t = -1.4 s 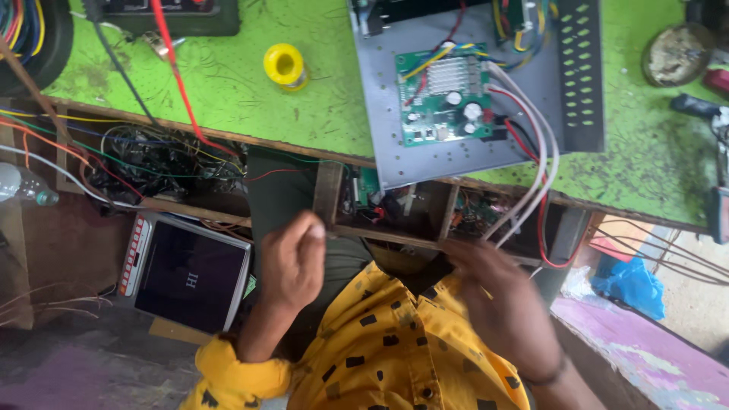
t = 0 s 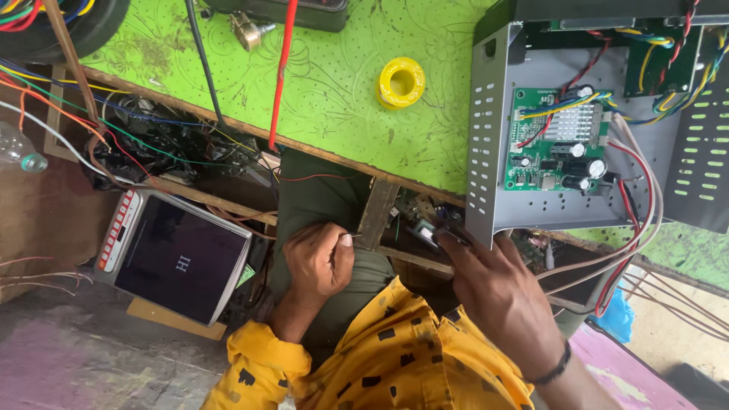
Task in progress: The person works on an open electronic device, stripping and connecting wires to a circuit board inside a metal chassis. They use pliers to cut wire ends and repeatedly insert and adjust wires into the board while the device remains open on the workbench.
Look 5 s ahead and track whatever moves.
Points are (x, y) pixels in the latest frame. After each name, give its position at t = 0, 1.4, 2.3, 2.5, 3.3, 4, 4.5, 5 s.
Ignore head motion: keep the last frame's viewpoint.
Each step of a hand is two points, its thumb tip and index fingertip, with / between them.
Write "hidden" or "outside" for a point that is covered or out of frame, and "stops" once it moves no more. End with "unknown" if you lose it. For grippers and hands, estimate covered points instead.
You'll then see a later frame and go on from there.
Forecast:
small thin metal screw: (355, 236) (347, 233) (339, 233) (339, 231) (322, 220) (330, 223) (339, 221) (355, 220)
left hand: (345, 232)/(343, 242) (336, 232)/(333, 245) (332, 229)/(332, 237) (328, 229)/(328, 236) (314, 217)/(314, 229) (323, 219)/(322, 227) (331, 219)/(331, 224) (342, 219)/(346, 223)
right hand: (461, 275)/(446, 233) (359, 250)/(390, 195) (433, 306)/(427, 277) (601, 329)/(579, 314) (538, 274)/(533, 276) (543, 268)/(545, 263) (495, 275)/(484, 247) (556, 372)/(540, 333)

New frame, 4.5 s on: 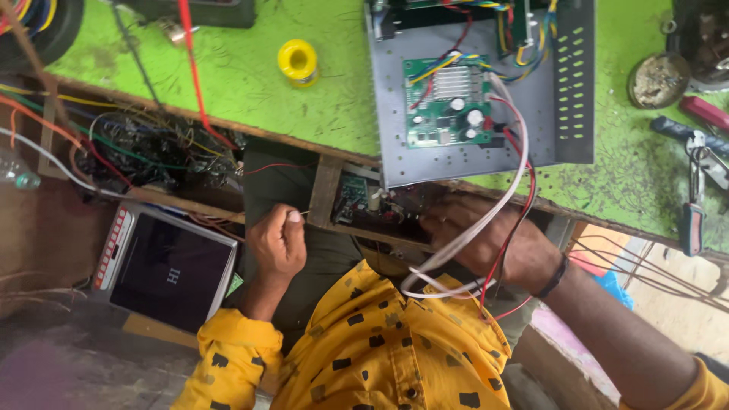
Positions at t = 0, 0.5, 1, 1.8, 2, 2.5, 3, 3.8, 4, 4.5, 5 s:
small thin metal screw: (304, 213) (318, 211) (325, 208) (317, 211) (317, 210) (321, 211) (318, 208) (313, 207) (311, 206) (311, 204) (352, 221)
left hand: (295, 211)/(298, 218) (306, 210)/(312, 216) (314, 209)/(318, 212) (306, 210)/(311, 213) (306, 209)/(311, 214) (308, 211)/(313, 216) (309, 208)/(313, 212) (302, 203)/(307, 207) (301, 205)/(307, 207) (301, 203)/(306, 202) (301, 229)/(308, 209)
right hand: (450, 250)/(437, 224) (494, 321)/(477, 287) (462, 221)/(463, 216) (426, 191)/(420, 181) (424, 188)/(422, 173) (444, 213)/(453, 219) (420, 195)/(418, 195) (415, 194)/(413, 191) (414, 191)/(414, 190) (411, 191)/(417, 188) (394, 230)/(384, 209)

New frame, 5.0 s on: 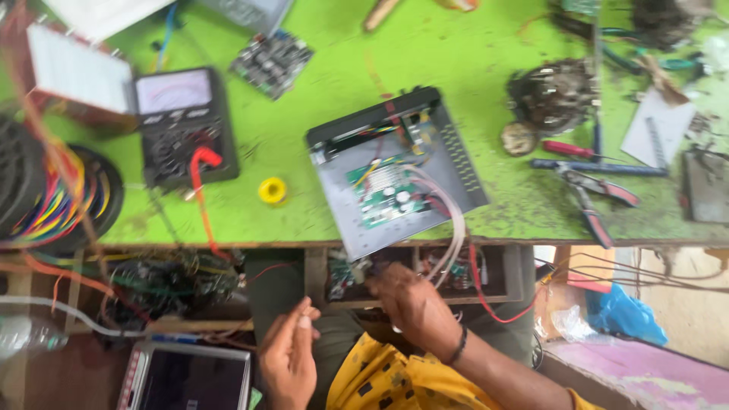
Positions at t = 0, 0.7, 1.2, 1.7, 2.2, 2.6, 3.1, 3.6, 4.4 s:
small thin metal screw: (347, 300) (412, 307) (404, 309) (412, 314) (417, 318) (420, 321) (425, 325) (427, 330) (439, 325)
left hand: (305, 319)/(308, 300) (403, 316)/(406, 303) (391, 315)/(392, 304) (399, 330)/(401, 315) (391, 317)/(394, 303) (408, 322)/(409, 305) (416, 325)/(413, 315) (417, 326)/(412, 332) (431, 302)/(436, 333)
right hand: (383, 297)/(370, 282) (424, 315)/(426, 307) (418, 320)/(419, 311) (423, 315)/(435, 330) (434, 337)/(426, 320) (442, 326)/(438, 312) (437, 333)/(437, 319) (432, 341)/(436, 326) (449, 333)/(449, 320)

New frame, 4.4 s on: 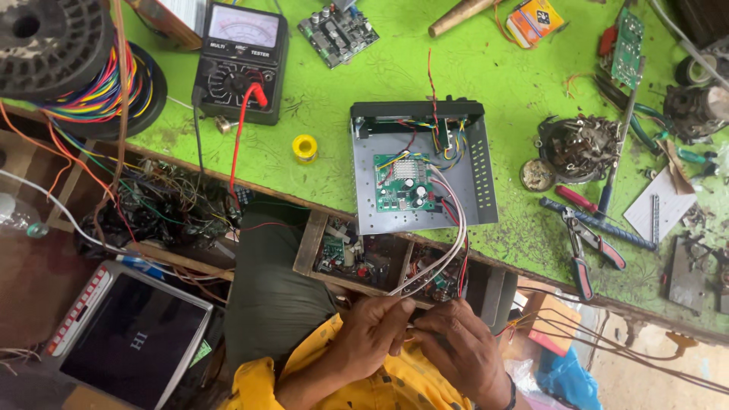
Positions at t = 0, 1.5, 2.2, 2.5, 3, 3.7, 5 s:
green circuit board with silver heatsink: (404, 182) (404, 182) (393, 182) (398, 180) (395, 178) (396, 184) (394, 193)
white and red lead wires: (453, 248) (453, 248) (429, 265) (430, 270) (428, 269) (427, 270) (422, 287)
left hand: (411, 303)/(406, 334) (396, 262)/(375, 262) (394, 266)/(372, 268) (398, 273)/(374, 277) (407, 264)/(381, 267) (321, 153)/(333, 157) (401, 238)/(399, 214)
right hand: (418, 336)/(423, 324) (435, 212)/(442, 202) (432, 224)/(429, 210) (429, 228)/(430, 210) (429, 226)/(422, 210) (427, 236)/(428, 216) (440, 281)/(426, 255)

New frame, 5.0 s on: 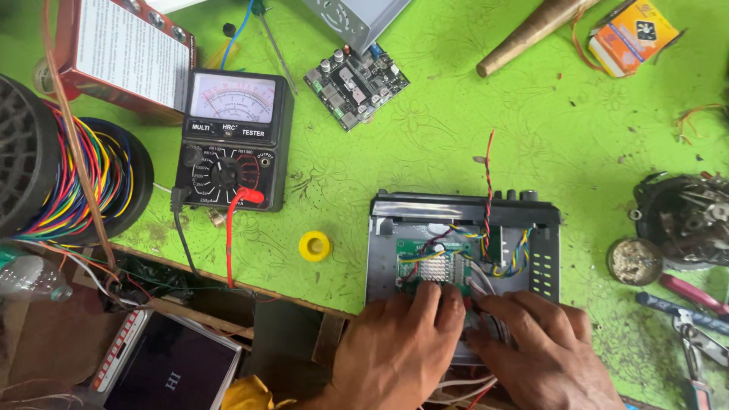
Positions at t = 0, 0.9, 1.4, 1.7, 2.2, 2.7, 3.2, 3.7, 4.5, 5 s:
green circuit board with silver heatsink: (433, 269) (433, 269) (427, 272) (426, 271) (430, 269) (430, 270) (431, 271) (430, 270) (436, 244) (436, 254)
white and red lead wires: (469, 385) (469, 385) (465, 387) (462, 389) (496, 369) (496, 369) (496, 369) (470, 391) (478, 387) (484, 400)
left hand: (442, 330)/(440, 298) (443, 328)/(438, 305) (432, 332)/(437, 294) (428, 333)/(436, 292) (436, 328)/(441, 292) (437, 328)/(443, 292) (433, 333)/(441, 295) (436, 332)/(439, 297) (441, 275)/(443, 259) (471, 355)/(467, 357)
right hand: (492, 375)/(474, 340) (491, 377)/(474, 341) (496, 377)/(477, 326) (493, 370)/(475, 329) (531, 359)/(544, 346) (525, 354)/(532, 342) (524, 356)/(532, 343) (493, 378)/(479, 338) (487, 319)/(487, 308) (485, 309)/(487, 295)

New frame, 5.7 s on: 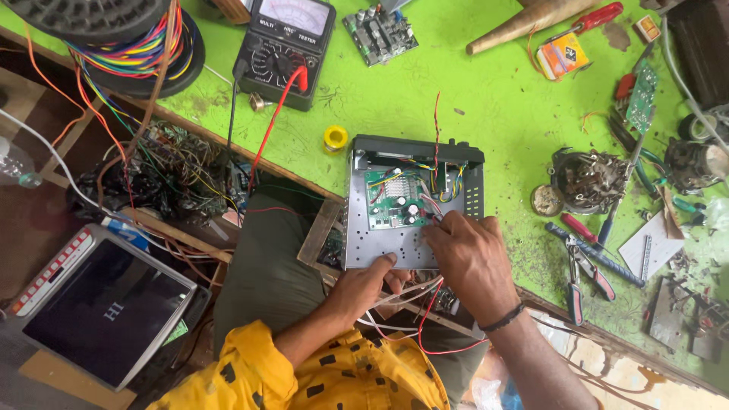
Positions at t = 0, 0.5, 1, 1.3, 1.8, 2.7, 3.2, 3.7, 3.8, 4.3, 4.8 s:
open grey metal chassis: (413, 205) (415, 203) (416, 202) (414, 208) (411, 218) (409, 220) (408, 221) (409, 219) stops
green circuit board with silver heatsink: (395, 199) (395, 203) (391, 209) (391, 209) (391, 209) (389, 217) (389, 214) (390, 213) stops
white and red lead wires: (424, 287) (416, 288) (397, 289) (397, 289) (397, 289) (429, 292) stops
left hand: (391, 259)/(402, 276) (388, 266)/(402, 261) (391, 252)/(403, 248) (390, 253)/(392, 248) (381, 249)/(380, 240) (395, 248)/(393, 238) (393, 248)/(393, 239) (399, 256)/(402, 248) (402, 258)/(404, 248) (389, 297)/(400, 261) (389, 264)/(390, 247)
right hand: (434, 246)/(428, 235) (432, 256)/(419, 246) (427, 274)/(421, 266) (408, 281)/(408, 274) (439, 273)/(445, 269) (437, 248)/(431, 241) (431, 243)/(432, 239) (429, 242)/(432, 238) (428, 242)/(433, 239) (431, 245)/(433, 239) (435, 240)/(433, 229)

